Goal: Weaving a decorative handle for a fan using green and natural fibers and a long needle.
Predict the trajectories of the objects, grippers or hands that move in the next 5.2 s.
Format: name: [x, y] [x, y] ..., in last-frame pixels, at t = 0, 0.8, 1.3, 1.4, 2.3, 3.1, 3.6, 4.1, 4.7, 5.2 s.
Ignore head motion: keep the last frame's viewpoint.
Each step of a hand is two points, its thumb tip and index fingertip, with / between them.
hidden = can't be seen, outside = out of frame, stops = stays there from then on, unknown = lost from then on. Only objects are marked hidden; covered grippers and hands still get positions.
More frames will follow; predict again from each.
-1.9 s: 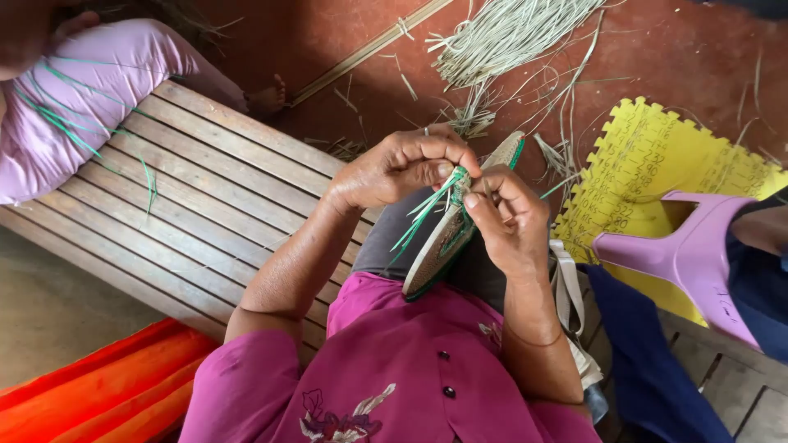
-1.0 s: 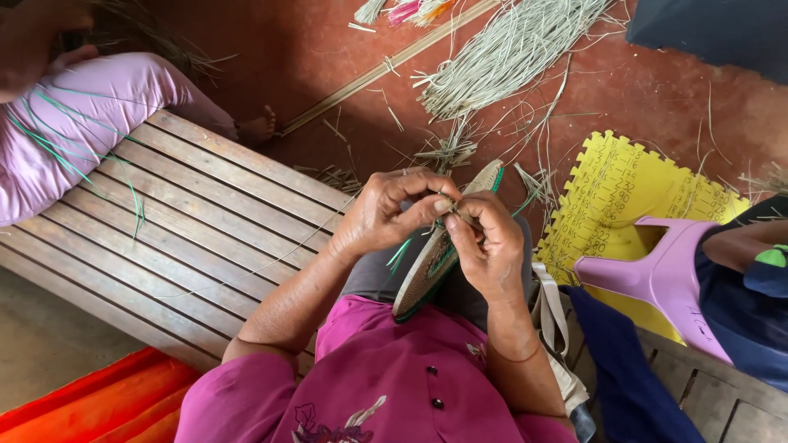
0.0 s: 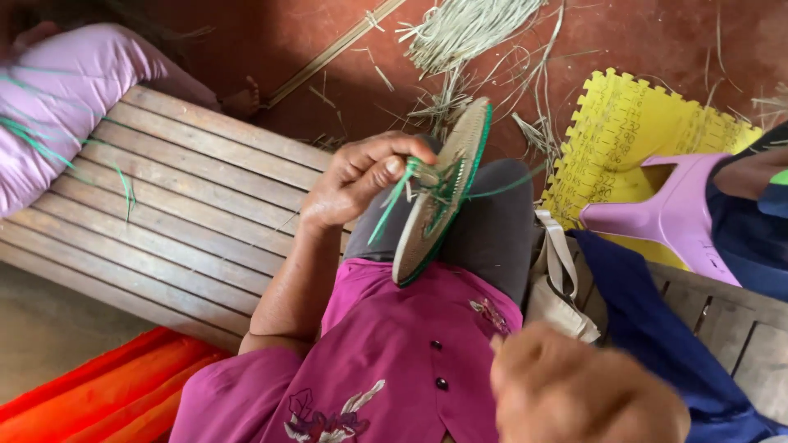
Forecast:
round woven fan with green trim: [443, 193] [428, 266] [421, 277] [450, 308] [499, 372] [522, 372] [507, 366] [508, 364] [515, 364] [518, 364]
left hand: [400, 166]/[430, 158] [428, 293]/[446, 266] [371, 296]/[377, 258] [369, 324]/[377, 286] [436, 336]/[453, 306] [442, 324]/[456, 306] [446, 325]/[464, 318] stops
right hand: [540, 335]/[558, 385] [448, 290]/[449, 287] [416, 289]/[419, 258] [418, 321]/[427, 276] [458, 343]/[469, 336] [463, 346]/[467, 325] [498, 345]/[494, 335] [482, 347]/[472, 329] stops

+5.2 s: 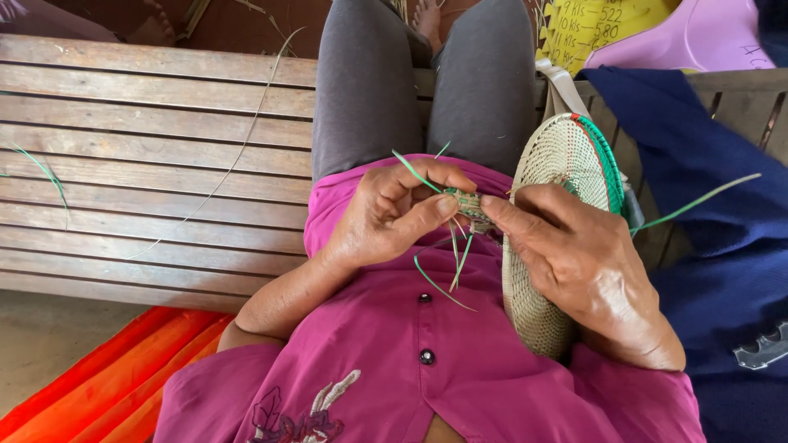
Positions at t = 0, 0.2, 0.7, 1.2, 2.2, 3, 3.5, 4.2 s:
left hand: [453, 201]/[468, 187] [461, 206]/[471, 186] [460, 204]/[472, 185] [458, 203]/[460, 183] [446, 205]/[464, 188] [453, 211]/[468, 191] [456, 214]/[461, 188] [453, 223]/[472, 215]
right hand: [512, 224]/[487, 204] [524, 223]/[487, 204] [512, 224]/[488, 202] [497, 222]/[483, 197] [500, 225]/[486, 205] [491, 221]/[484, 207] [485, 215]/[486, 210] [484, 215]/[485, 207]

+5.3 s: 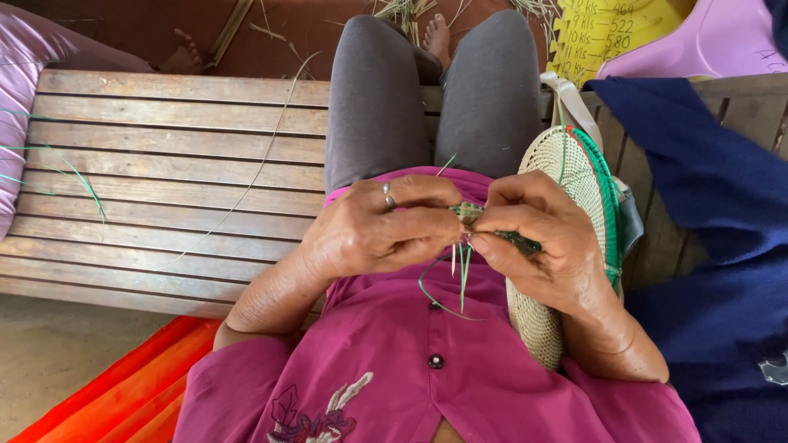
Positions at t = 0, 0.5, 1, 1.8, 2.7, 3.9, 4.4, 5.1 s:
left hand: [445, 233]/[461, 231] [430, 214]/[437, 221] [429, 215]/[430, 219] [432, 214]/[429, 216] [425, 209]/[427, 211] stops

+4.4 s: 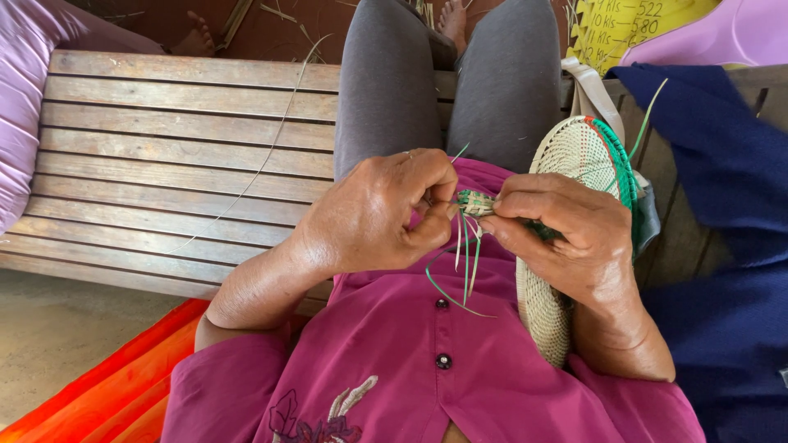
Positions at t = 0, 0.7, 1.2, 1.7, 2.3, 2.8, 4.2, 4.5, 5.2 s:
round woven fan with green trim: [571, 234] [570, 234] [570, 232] [568, 232] [564, 230] [562, 230] [562, 231] [555, 231] [549, 230]
left hand: [444, 205]/[438, 206] [438, 205]/[438, 206] [449, 206]/[439, 211] [430, 205]/[428, 200] [425, 209]/[430, 203] [423, 207]/[427, 201] [447, 199]/[436, 198] [444, 197]/[434, 199] [423, 190]/[424, 195]
right hand: [484, 216]/[495, 212] [484, 216]/[492, 213] [473, 221]/[490, 209] [466, 211]/[486, 213] [468, 208]/[486, 213] [466, 210]/[484, 214] [467, 207]/[487, 211] [468, 209]/[481, 207] [478, 209]/[481, 202]

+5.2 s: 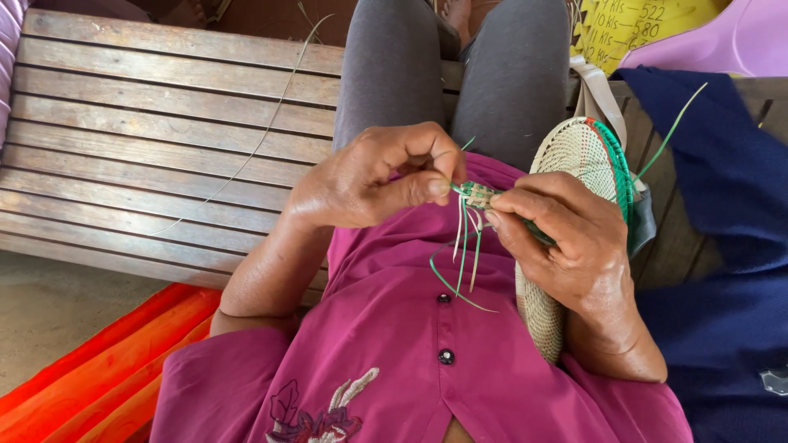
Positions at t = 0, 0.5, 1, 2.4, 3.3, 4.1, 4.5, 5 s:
round woven fan with green trim: [570, 233] [565, 233] [565, 235] [577, 235] [587, 238] stops
left hand: [446, 185]/[443, 190] [472, 192]/[470, 196] [474, 192]/[473, 192] [492, 226]/[484, 207] [479, 202]/[454, 204] [472, 204]/[445, 203] [469, 201]/[448, 202] [458, 203]/[442, 204]
right hand: [492, 206]/[497, 199] [505, 214]/[499, 201] [504, 220]/[499, 205] [505, 219]/[503, 211] [496, 214]/[509, 208] [495, 212]/[510, 213] stops

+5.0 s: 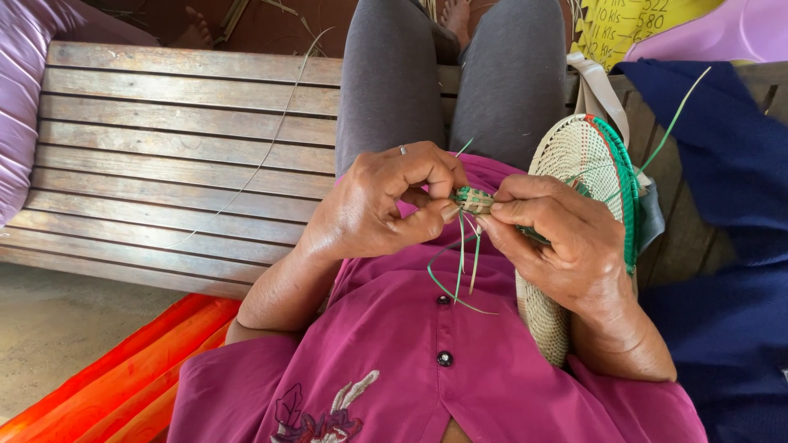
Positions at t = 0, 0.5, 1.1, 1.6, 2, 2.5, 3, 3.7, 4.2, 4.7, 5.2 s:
round woven fan with green trim: [571, 233] [573, 232] [573, 231] [573, 232] [575, 232] [577, 233] [573, 234] [553, 237] [530, 237] [534, 245] [529, 247]
left hand: [444, 204]/[427, 206] [445, 204]/[430, 205] [449, 201]/[432, 205] [461, 202]/[444, 203] [471, 209]/[452, 201] [461, 211]/[455, 199] [458, 205]/[458, 196] [457, 195]/[492, 184] [479, 206]/[499, 186] [459, 198]/[478, 201] [444, 214]/[459, 227]
right hand: [481, 214]/[498, 215] [483, 212]/[498, 213] [483, 214]/[500, 213] [479, 215]/[499, 214] [480, 211]/[497, 213] [484, 206]/[496, 206] [483, 219]/[499, 199] [521, 209]/[521, 222] [489, 216]/[504, 232] [495, 223]/[517, 246] [492, 223]/[516, 240]

